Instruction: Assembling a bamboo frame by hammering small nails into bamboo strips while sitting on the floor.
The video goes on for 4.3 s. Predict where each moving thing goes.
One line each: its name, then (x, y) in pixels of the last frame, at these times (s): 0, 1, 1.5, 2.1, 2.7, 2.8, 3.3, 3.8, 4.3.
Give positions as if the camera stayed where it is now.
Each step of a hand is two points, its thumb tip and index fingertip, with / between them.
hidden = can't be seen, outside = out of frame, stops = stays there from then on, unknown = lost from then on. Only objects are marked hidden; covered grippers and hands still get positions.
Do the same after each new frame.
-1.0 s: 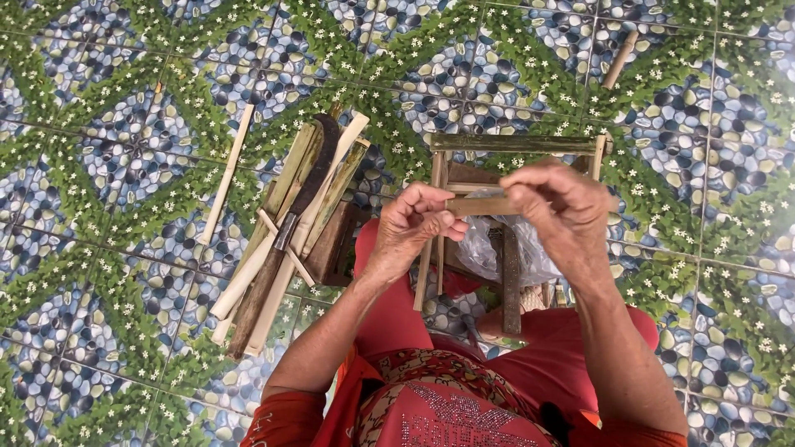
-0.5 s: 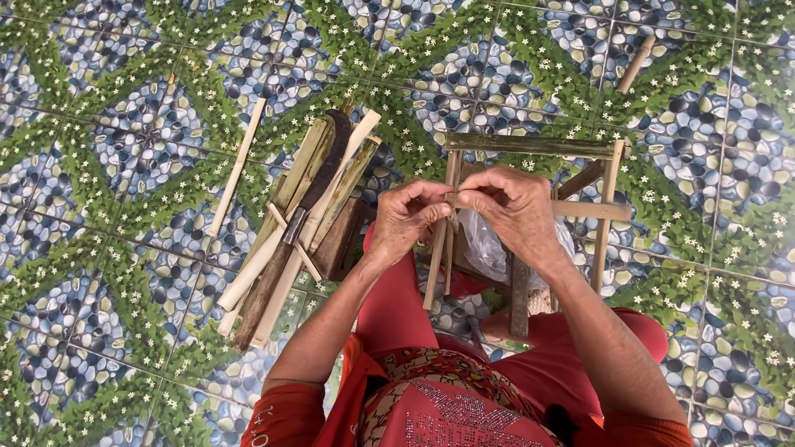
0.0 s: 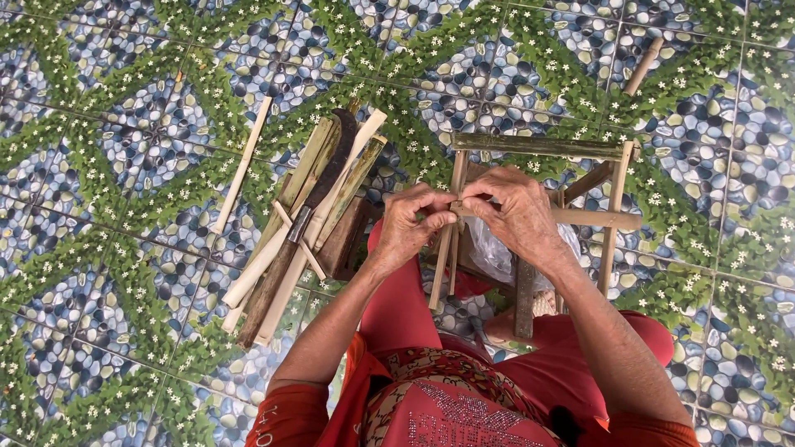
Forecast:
right hand: (462, 200)/(458, 195) (470, 203)/(476, 204) (471, 195)/(479, 198) (462, 203)/(472, 204) (463, 203)/(474, 201) (463, 203)/(474, 201) (466, 205)/(475, 202) (468, 207)/(478, 206) (467, 205)/(481, 205)

